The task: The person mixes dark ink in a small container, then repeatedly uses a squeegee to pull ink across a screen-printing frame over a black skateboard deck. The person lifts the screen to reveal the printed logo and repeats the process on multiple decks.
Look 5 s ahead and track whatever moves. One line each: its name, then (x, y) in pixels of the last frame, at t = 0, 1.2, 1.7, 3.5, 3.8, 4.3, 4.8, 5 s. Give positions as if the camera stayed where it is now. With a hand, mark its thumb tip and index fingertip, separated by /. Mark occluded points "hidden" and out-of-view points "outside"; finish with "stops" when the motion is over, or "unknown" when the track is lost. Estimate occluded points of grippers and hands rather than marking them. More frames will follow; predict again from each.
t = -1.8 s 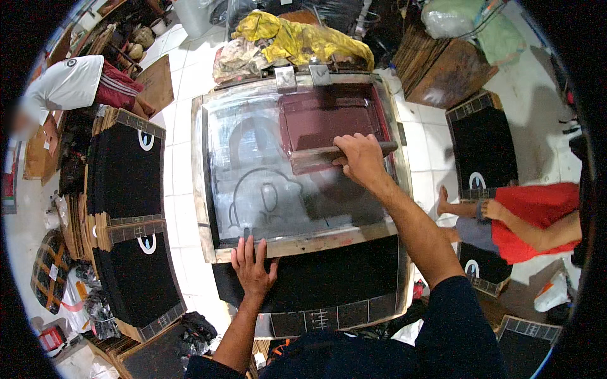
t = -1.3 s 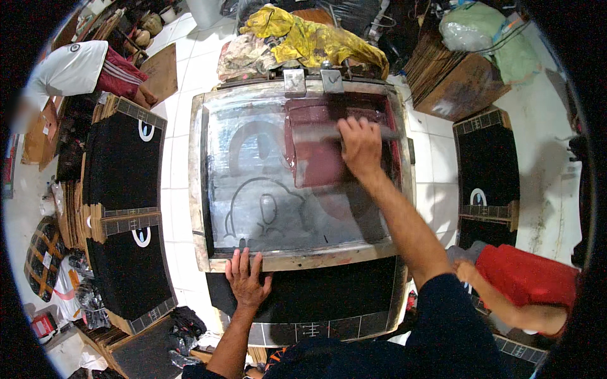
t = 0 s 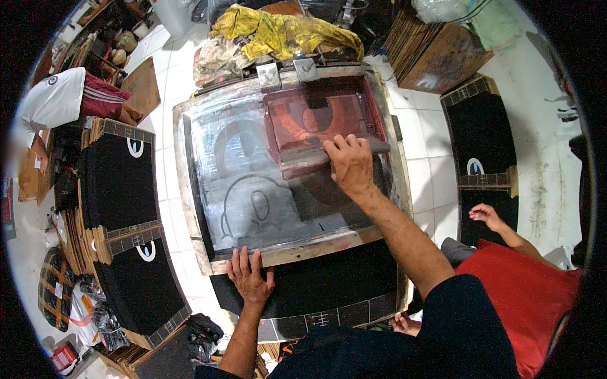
ink-stained squeegee: (334, 156) (312, 80) (319, 83) stops
wooden screen-printing frame: (287, 166) (292, 162) (303, 186) (256, 0) (235, 8) (237, 7) (221, 6) (231, 15)
board with black printed fabric: hidden hidden hidden (124, 316) (206, 257) (305, 218) stops
left hand: (268, 266)/(256, 249) (260, 272)/(253, 257) (264, 281)/(237, 258) outside (184, 340)/(192, 343) (248, 309)/(235, 312) (245, 305)/(224, 305) (247, 303)/(223, 300)
right hand: (333, 152)/(327, 141) (308, 85)/(304, 64) (333, 248)/(344, 223) unknown

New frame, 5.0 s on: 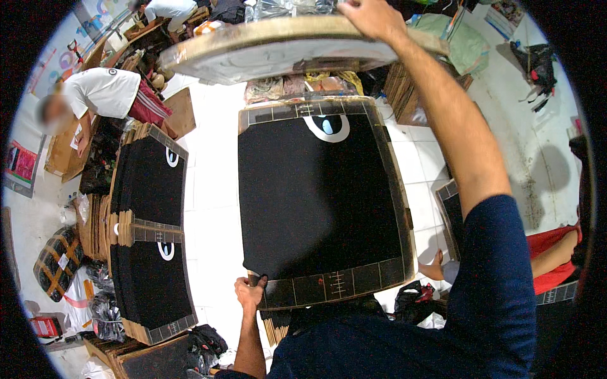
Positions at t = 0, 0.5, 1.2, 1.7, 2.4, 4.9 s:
ink-stained squeegee: (333, 94) (333, 94) (330, 103) (334, 106) (343, 139) hidden
wooden screen-printing frame: (299, 49) (312, 154) (310, 164) (310, 164) (313, 160) hidden
board with black printed fabric: (322, 201) (331, 244) stops
left hand: (267, 279)/(243, 278) (239, 214)/(257, 216) (291, 241)/(276, 220) (290, 239)/(276, 219) (285, 232)/(277, 215) (248, 238)/(237, 231)
right hand: (341, 5)/(350, 7) (343, 159)/(346, 141) (330, 110)/(330, 102) (333, 118)/(331, 108) (343, 141)/(341, 138) unknown

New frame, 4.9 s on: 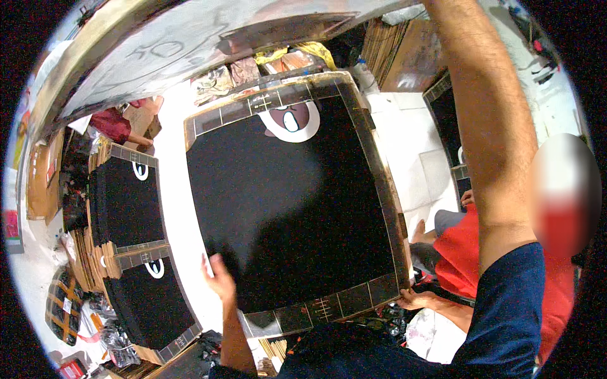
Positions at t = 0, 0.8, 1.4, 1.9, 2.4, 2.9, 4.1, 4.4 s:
wooden screen-printing frame: hidden (225, 36) (210, 40) (214, 46) (212, 45) (212, 35) (210, 13) (214, 1)
board with black printed fabric: hidden (233, 256) (121, 313) (236, 240) (301, 208) (297, 207) (299, 203) (294, 202)
left hand: (221, 265)/(209, 258) (236, 329)/(239, 328) outside (190, 336)/(195, 336) (246, 304)/(236, 307) (242, 301)/(231, 307) (241, 287)/(218, 287) (265, 166)/(233, 140)

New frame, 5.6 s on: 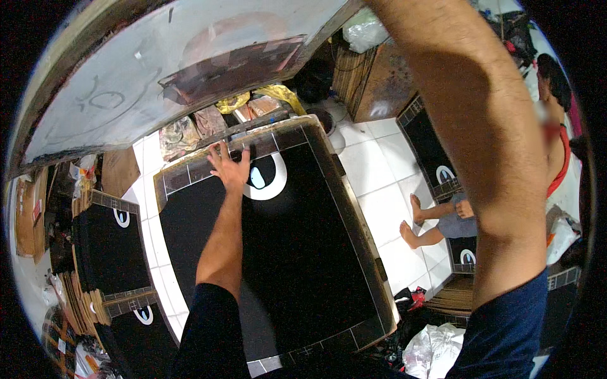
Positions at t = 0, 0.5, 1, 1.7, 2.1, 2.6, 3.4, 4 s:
ink-stained squeegee: hidden hidden hidden (250, 141) (254, 153) (281, 201) (256, 148) (259, 148)
wooden screen-printing frame: (166, 66) (176, 72) (164, 101) (247, 217) stops
left hand: (254, 151)/(226, 140) (350, 217)/(338, 189) (299, 217)/(268, 193) (254, 308)/(230, 300) (258, 309)/(235, 296) stops
right hand: outside outside (234, 17)/(253, 5) (264, 161)/(257, 128) (262, 159)/(255, 146) (285, 201)/(275, 190) (262, 151)/(253, 142) (263, 155)/(253, 144)

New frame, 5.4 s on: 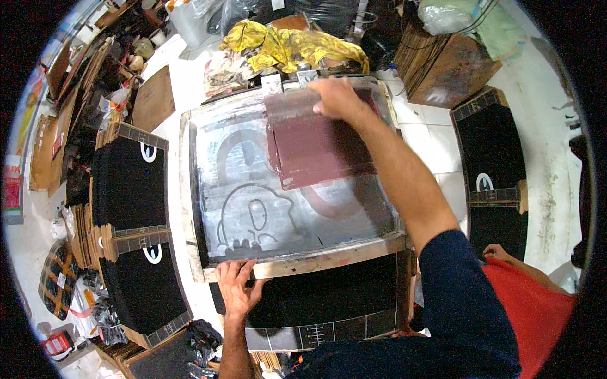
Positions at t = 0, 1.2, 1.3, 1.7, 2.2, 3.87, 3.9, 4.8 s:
wooden screen-printing frame: (290, 176) (226, 21) (235, 15) (245, 6) (217, 16) (218, 31) (219, 26) (292, 178)
board with black printed fabric: hidden hidden hidden (245, 274) (163, 297) (303, 235) (304, 232) (310, 295)
left hand: (263, 277)/(254, 261) (245, 317)/(247, 322) (250, 322)/(254, 322) (248, 330)/(246, 325) (141, 349)/(140, 345) (237, 307)/(221, 308) (236, 306)/(220, 306) (211, 261)/(234, 257)

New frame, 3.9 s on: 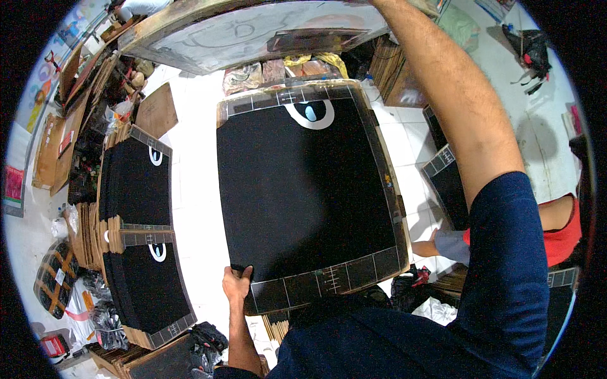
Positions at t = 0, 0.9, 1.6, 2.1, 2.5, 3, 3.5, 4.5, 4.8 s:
ink-stained squeegee: hidden (311, 81) (306, 84) (317, 102) (320, 102) (328, 123) (322, 108) hidden hidden
wooden screen-printing frame: (270, 32) (298, 144) (294, 153) (294, 152) (293, 152) (297, 148) (297, 147) (298, 52) (261, 43)
board with black printed fabric: (308, 194) (322, 236) stops
left hand: (251, 270)/(235, 274) (234, 212)/(252, 213) (281, 229)/(270, 213) (282, 230)/(269, 210) (281, 230)/(267, 212) (275, 225)/(268, 209) (275, 225)/(268, 209) (184, 208)/(163, 203) (256, 311)/(258, 315)
right hand: outside (334, 159)/(335, 145) (309, 91)/(307, 80) (323, 114)/(318, 105) (321, 113)/(318, 105) (326, 130)/(323, 125) (321, 120)/(317, 108) (356, 14)/(361, 14) outside

